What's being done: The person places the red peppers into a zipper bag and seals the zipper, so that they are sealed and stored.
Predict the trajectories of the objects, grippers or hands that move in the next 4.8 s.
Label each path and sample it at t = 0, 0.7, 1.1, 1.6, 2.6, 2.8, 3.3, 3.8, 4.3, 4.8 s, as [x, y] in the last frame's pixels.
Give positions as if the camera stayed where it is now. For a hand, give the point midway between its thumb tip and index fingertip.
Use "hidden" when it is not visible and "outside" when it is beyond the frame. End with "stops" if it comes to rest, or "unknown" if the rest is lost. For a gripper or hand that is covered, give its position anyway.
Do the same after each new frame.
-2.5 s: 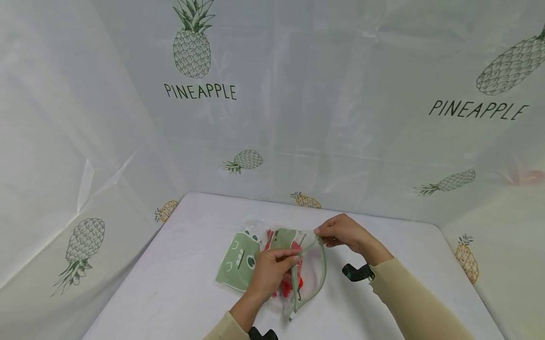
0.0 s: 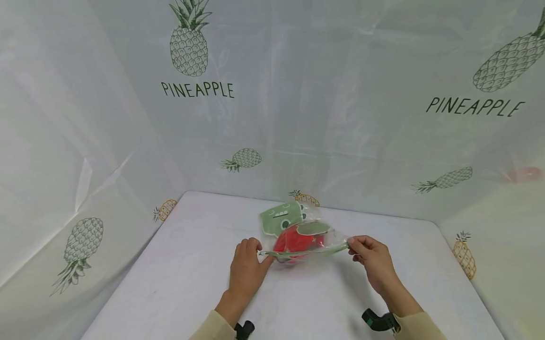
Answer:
left hand: [268, 258] [264, 260] [261, 262] [250, 264] [250, 277] [253, 276] [258, 281] [258, 282] [263, 283] [264, 285]
right hand: [351, 244] [350, 252] [346, 269] [340, 281] [342, 282] [345, 279] [347, 277] [313, 280] [266, 284] [263, 282]

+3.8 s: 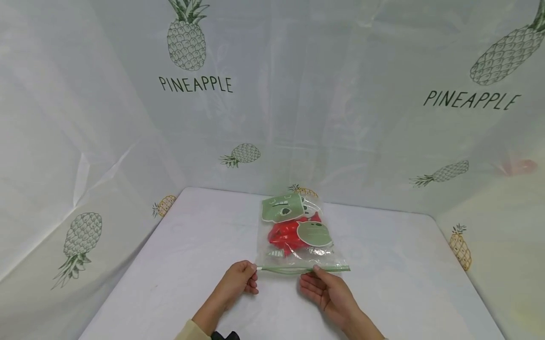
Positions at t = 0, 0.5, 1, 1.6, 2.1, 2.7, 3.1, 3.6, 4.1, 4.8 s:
right hand: [312, 273] [265, 277] [262, 276] [262, 277] [263, 280] [269, 279] [269, 279] [274, 277] [279, 276] [291, 274]

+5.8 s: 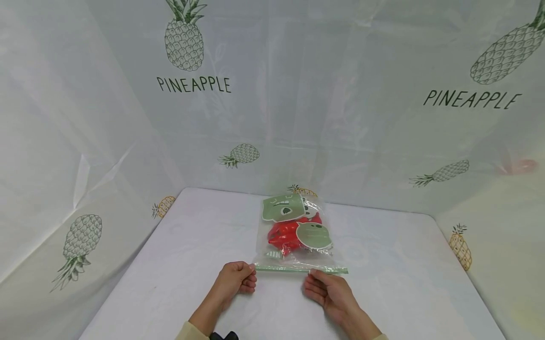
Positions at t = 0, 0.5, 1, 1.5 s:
right hand: [312, 276] [324, 276] [339, 277] [342, 281]

